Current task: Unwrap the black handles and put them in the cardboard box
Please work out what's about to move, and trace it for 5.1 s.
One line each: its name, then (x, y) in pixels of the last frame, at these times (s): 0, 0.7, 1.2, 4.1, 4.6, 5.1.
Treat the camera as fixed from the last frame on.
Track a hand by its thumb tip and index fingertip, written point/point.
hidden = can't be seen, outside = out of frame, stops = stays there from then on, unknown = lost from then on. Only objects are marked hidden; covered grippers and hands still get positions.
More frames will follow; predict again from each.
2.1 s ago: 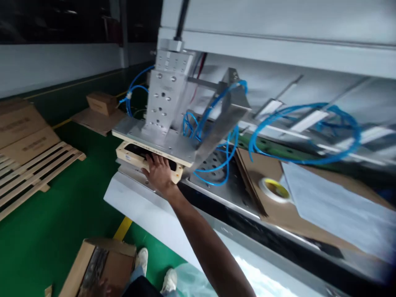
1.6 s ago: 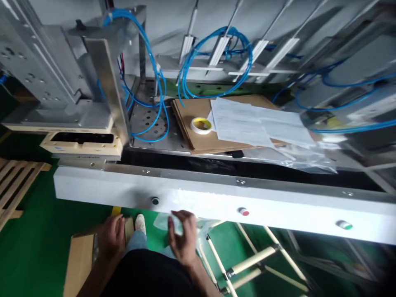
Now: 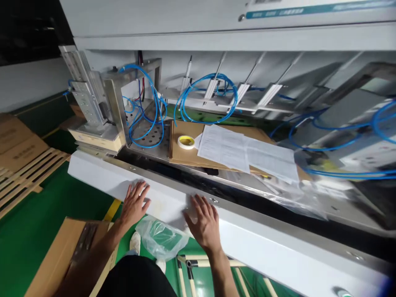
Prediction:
right hand: (186, 209)/(190, 195) (189, 207)/(191, 191) (191, 205)/(195, 188) unknown

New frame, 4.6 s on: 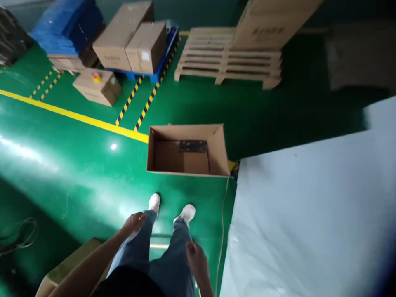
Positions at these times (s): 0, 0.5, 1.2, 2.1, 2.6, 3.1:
open cardboard box: (187, 151) (187, 151) (187, 151) (191, 158) (198, 164) (195, 162)
left hand: (144, 212)/(144, 220) (174, 197)/(173, 200) (169, 190)/(168, 181) (182, 178)/(172, 182) (190, 158)/(189, 148) unknown
right hand: (183, 228)/(184, 237) (198, 219)/(199, 221) (203, 222)/(203, 224) (199, 190)/(202, 195) (198, 202)/(196, 204) (199, 187)/(197, 194)

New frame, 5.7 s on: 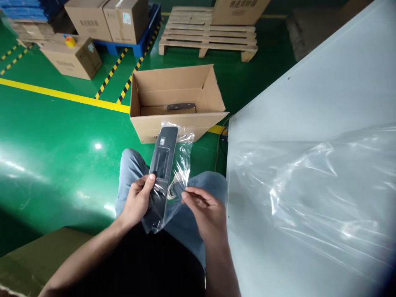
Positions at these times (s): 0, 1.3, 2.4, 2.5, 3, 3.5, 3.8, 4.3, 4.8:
black handle in clear plastic bag: (162, 176) (157, 155) (151, 162) (151, 167) (147, 168) (163, 183) (170, 191) (159, 186) (166, 193)
left hand: (156, 173)/(162, 186) (147, 172)/(148, 177) (146, 166)/(149, 178) (145, 162)/(149, 178) (141, 162)/(151, 175) (155, 175)/(159, 190) (170, 186)/(169, 181) (160, 175)/(164, 193) (169, 189)/(169, 192)
right hand: (181, 190)/(183, 187) (160, 199)/(168, 195) (174, 187)/(170, 198) (175, 188)/(170, 198) (174, 188)/(168, 198) (187, 170)/(187, 164) (187, 176)/(181, 174) (205, 173)/(193, 174) unknown

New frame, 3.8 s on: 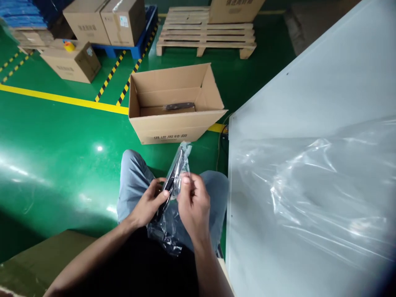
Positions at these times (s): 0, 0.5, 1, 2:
black handle in clear plastic bag: (169, 191) (158, 187) (164, 194) (146, 168)
left hand: (169, 187)/(168, 182) (159, 176)/(164, 195) (168, 190)/(168, 193) (147, 163)/(151, 168)
right hand: (186, 176)/(180, 175) (204, 173)/(193, 174) unknown

